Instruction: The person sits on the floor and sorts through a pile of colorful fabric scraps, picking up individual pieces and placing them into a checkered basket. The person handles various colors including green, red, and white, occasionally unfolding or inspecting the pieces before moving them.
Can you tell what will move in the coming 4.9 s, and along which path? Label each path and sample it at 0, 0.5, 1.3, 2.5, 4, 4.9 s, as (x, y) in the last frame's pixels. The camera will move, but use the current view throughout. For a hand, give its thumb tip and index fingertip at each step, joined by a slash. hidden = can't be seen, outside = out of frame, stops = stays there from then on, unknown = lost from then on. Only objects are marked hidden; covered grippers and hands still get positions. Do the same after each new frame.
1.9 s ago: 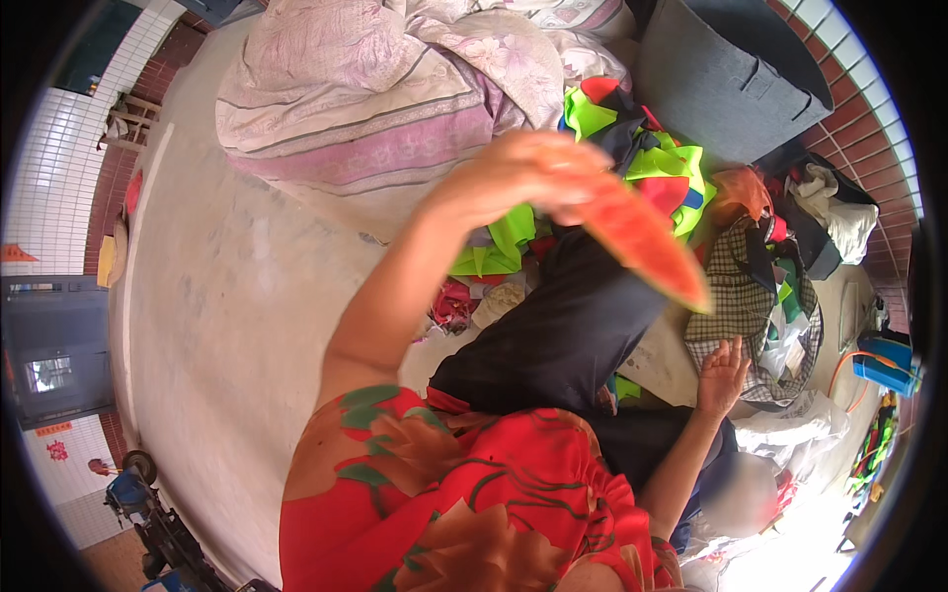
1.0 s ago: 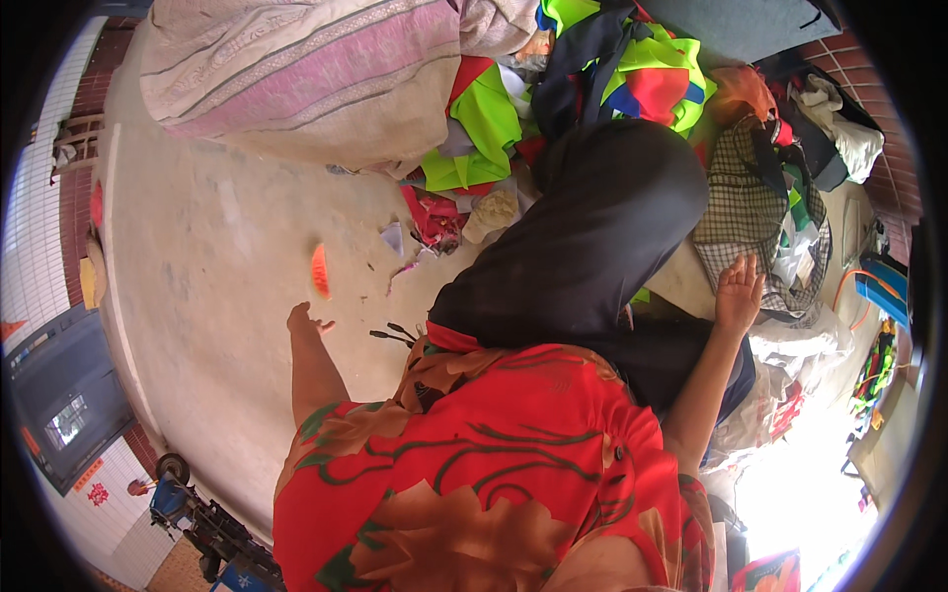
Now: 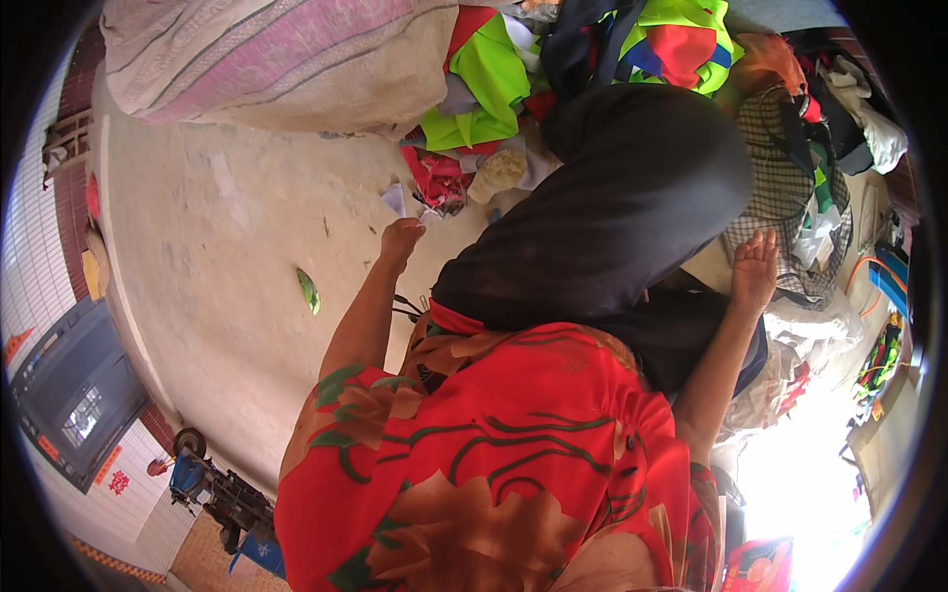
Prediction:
navy fabric piece: (575, 44) (575, 44) (575, 44) (575, 44) outside outside
left hand: (425, 229)/(420, 224) (436, 221)/(431, 208) (488, 193)/(475, 179) (522, 95)/(521, 82) outside unknown
right hand: (777, 253)/(771, 230) (776, 253)/(768, 231) (770, 243)/(761, 222) (760, 221)/(755, 203) (761, 213)/(755, 196) (759, 212)/(753, 193)

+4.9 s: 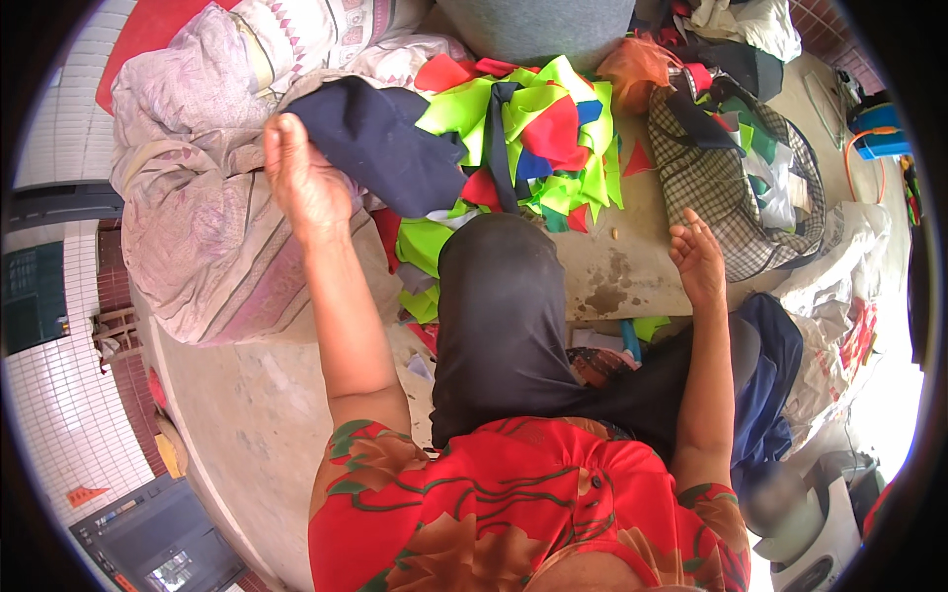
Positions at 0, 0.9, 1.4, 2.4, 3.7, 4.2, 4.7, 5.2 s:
navy fabric piece: (378, 141) (469, 149) stops
red fabric piece: (441, 73) (459, 69) (464, 74) (451, 75) (447, 117) (477, 95) (559, 94) (685, 115)
left hand: (286, 117)/(297, 117) (445, 73)/(442, 54) (441, 83)/(452, 64) (429, 76)/(418, 77) (440, 97)/(429, 93) (463, 76)/(440, 85) (534, 65)/(539, 68) (661, 69)/(666, 71)

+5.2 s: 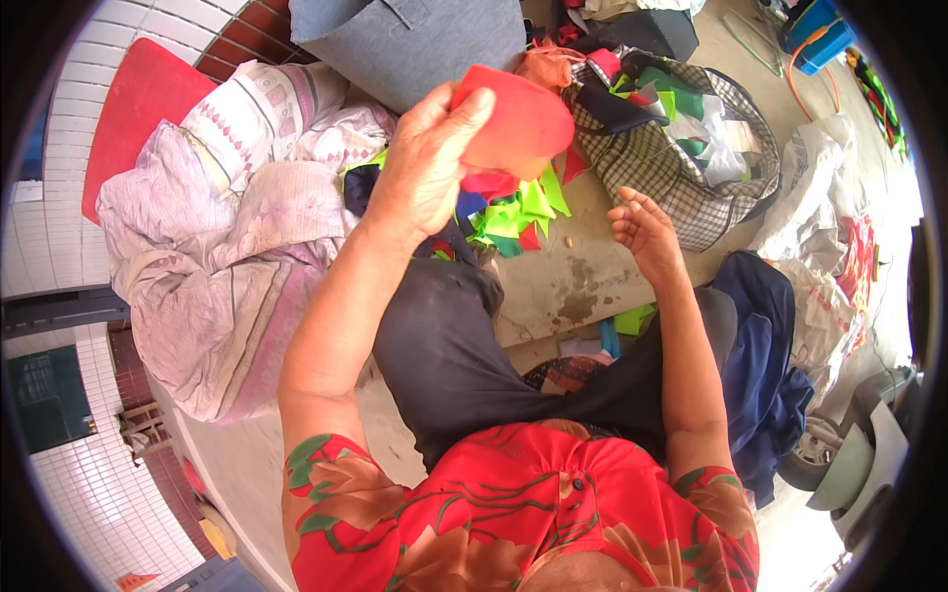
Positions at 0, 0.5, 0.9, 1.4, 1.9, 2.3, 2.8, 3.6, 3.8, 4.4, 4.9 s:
red fabric piece: (515, 124) (815, 497) (747, 564) (775, 535) (775, 577) (780, 520) (636, 121) (701, 565) (718, 518) (739, 390) (673, 492)
left hand: (481, 93)/(503, 87) (795, 492)/(807, 470) outside outside outside (664, 513)/(694, 503) (609, 127)/(632, 103) (650, 545)/(698, 541) (641, 541)/(681, 538) (607, 523)/(640, 519) (556, 566)/(575, 563)
right hand: (635, 205)/(622, 192) (629, 206)/(615, 195) (625, 207)/(614, 194) (617, 207)/(606, 196) (603, 209)/(593, 201) (610, 210)/(599, 200) (608, 211)/(596, 203) (603, 215)/(593, 207) (604, 214)/(594, 206) (597, 211)/(585, 204) (596, 213)/(584, 207)

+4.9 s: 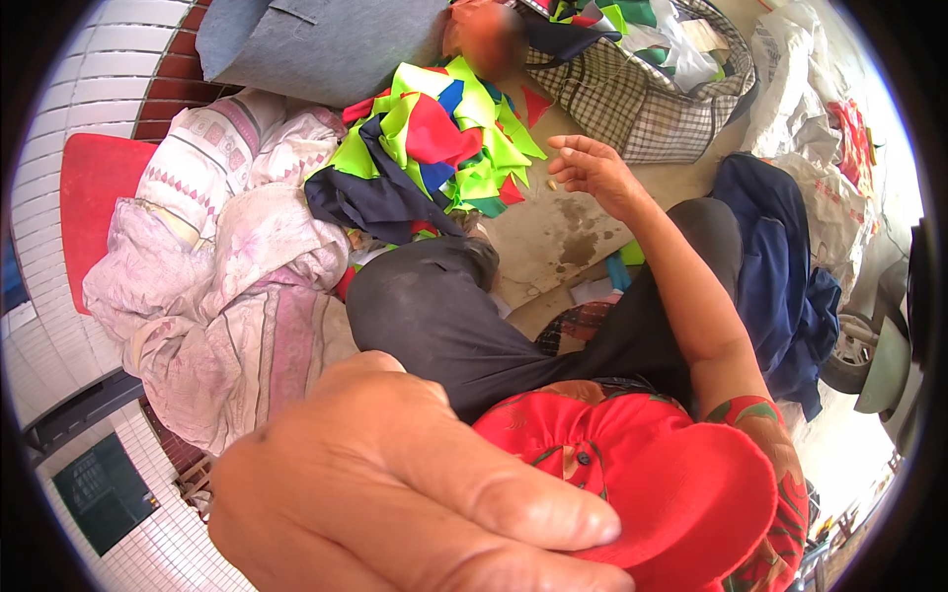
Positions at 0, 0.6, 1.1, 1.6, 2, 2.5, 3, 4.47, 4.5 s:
red fabric piece: (693, 506) (710, 427) (667, 480) (594, 548) (613, 536) (616, 224) (586, 106) (649, 86) (655, 77)
left hand: outside (667, 489)/(686, 481) outside outside outside outside/(628, 564) (560, 111)/(542, 91) (536, 130)/(514, 109) (535, 130)/(513, 109)
right hand: (567, 148)/(554, 145) (570, 147)/(556, 143) (570, 149)/(557, 145) (565, 147)/(553, 143) (567, 148)/(555, 145) (564, 149)/(551, 145) (630, 107)/(567, 116) (648, 83)/(639, 82) (653, 68)/(644, 67)

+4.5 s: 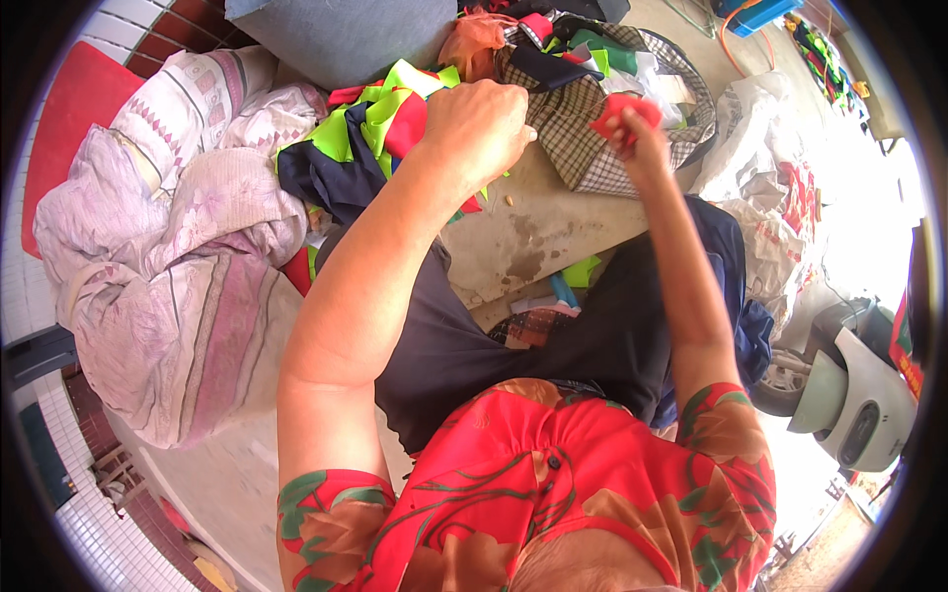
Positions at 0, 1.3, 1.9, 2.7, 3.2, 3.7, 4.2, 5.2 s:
red fabric piece: (628, 115) (616, 110) (547, 176) (568, 150) (584, 92) (517, 54) (552, 79) (572, 119)
checkered fabric basket: (607, 104) (597, 137) (552, 193) stops
white fabric piece: hidden hidden (563, 165) (558, 174) (558, 174) (568, 112) (578, 123) (614, 92)
left hand: (526, 134)/(510, 114) (506, 113)/(478, 105) (502, 124)/(490, 105) (545, 143)/(531, 91) (569, 117)/(566, 102) (530, 47)/(537, 42) (558, 69)/(560, 68) (596, 144)/(594, 118)
right hand: (628, 108)/(620, 106) (581, 159)/(594, 157) (533, 221)/(538, 198) (579, 125)/(573, 113) (624, 91)/(612, 81) (630, 97)/(621, 91) (579, 111)/(589, 87) (621, 106)/(623, 78)

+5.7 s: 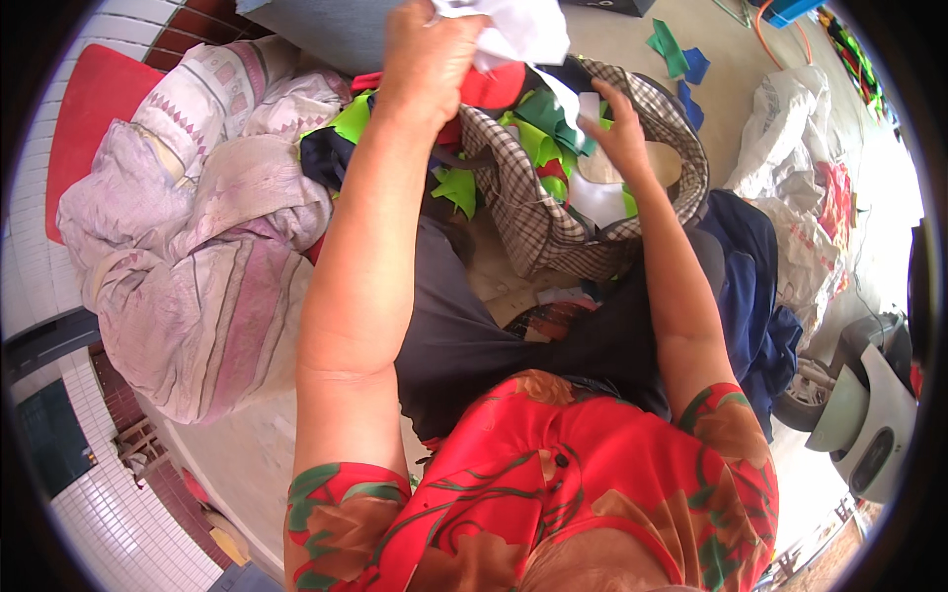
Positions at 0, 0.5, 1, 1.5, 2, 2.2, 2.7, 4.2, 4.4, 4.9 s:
red fabric piece: (492, 84) (338, 25) (407, 40) (494, 70) (494, 70) (494, 70) (494, 70) hidden hidden hidden
white fabric piece: (515, 30) (374, 35) (404, 57) (449, 94) (449, 94) (449, 94) (449, 94) hidden hidden hidden
dark green fabric piece: (551, 112) (568, 100) (597, 84) (471, 48) (397, 75) (392, 77) hidden hidden hidden hidden
neon green fabric piece: (536, 142) (536, 142) (536, 142) (536, 142) (539, 134) (536, 94) (557, 59) (566, 58) (600, 47) (668, 35)
white fabric piece: (597, 200) (597, 200) (597, 200) (597, 200) (581, 191) (571, 163) (556, 126) (535, 124) (521, 114) (505, 101)
left hand: (480, 14)/outside (359, 53)/(333, 30) (545, 87)/(542, 25) (467, 10)/(441, 13) (385, 37)/(361, 35) (376, 44)/(347, 32) (466, 52)/(456, 34) (521, 58)/(526, 62) (506, 40)/(525, 43) (517, 31)/(533, 31)
right hand: (580, 119)/(599, 77) (579, 117)/(580, 107) (614, 83)/(591, 58) (574, 119)/(583, 104) (560, 139)/(566, 125) (586, 91)/(579, 84) (640, 61)/(623, 41) (662, 60)/(634, 41) (664, 57)/(645, 38) (681, 58)/(673, 40)

